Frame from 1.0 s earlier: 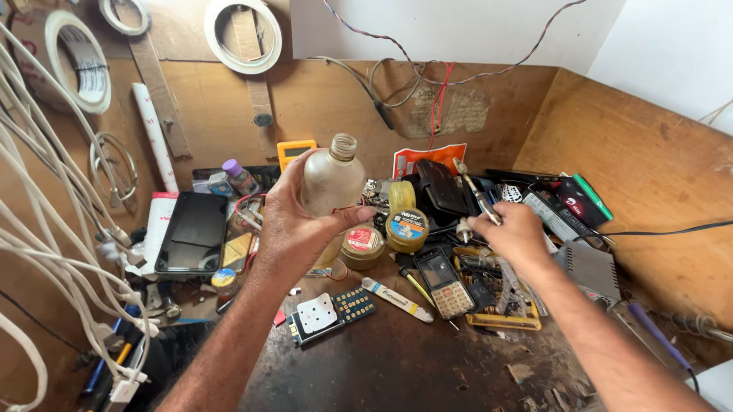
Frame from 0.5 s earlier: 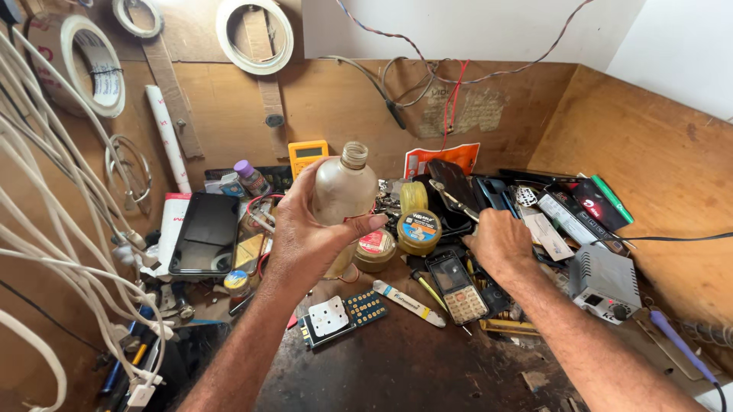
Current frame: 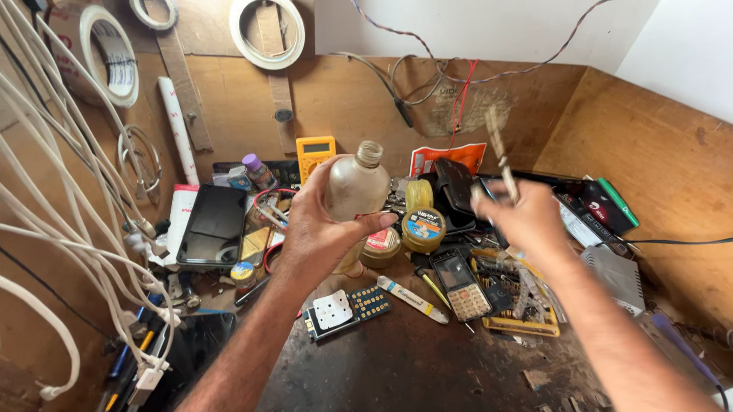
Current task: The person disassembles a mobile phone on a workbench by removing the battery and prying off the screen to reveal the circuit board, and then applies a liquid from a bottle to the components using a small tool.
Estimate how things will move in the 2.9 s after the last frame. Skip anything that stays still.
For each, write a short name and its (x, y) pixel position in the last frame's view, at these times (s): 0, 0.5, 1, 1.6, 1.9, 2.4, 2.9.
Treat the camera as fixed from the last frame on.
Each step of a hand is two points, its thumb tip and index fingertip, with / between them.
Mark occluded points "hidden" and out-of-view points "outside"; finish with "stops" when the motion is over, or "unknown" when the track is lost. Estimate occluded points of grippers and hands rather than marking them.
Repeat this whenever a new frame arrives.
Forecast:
translucent plastic bottle: (356, 192) (371, 197) (367, 205) (361, 201) (357, 200) (361, 203) (369, 204)
old dirty toothbrush: (502, 158) (485, 71) (395, 121) (362, 128) (355, 128) (373, 150) (388, 145)
small whitish bottle cap: (480, 203) (414, 145) (407, 170) (389, 167) (390, 164) (392, 178) (400, 185)
left hand: (396, 223)/(362, 165) (408, 236)/(373, 170) (401, 242)/(371, 171) (394, 235)/(365, 168) (389, 233)/(359, 166) (386, 236)/(360, 170) (381, 242)/(370, 175)
right hand: (471, 203)/(479, 197) (415, 142)/(418, 138) (389, 183)/(399, 152) (372, 173)/(396, 157) (357, 178)/(386, 151) (379, 181)/(402, 181) (387, 193)/(407, 178)

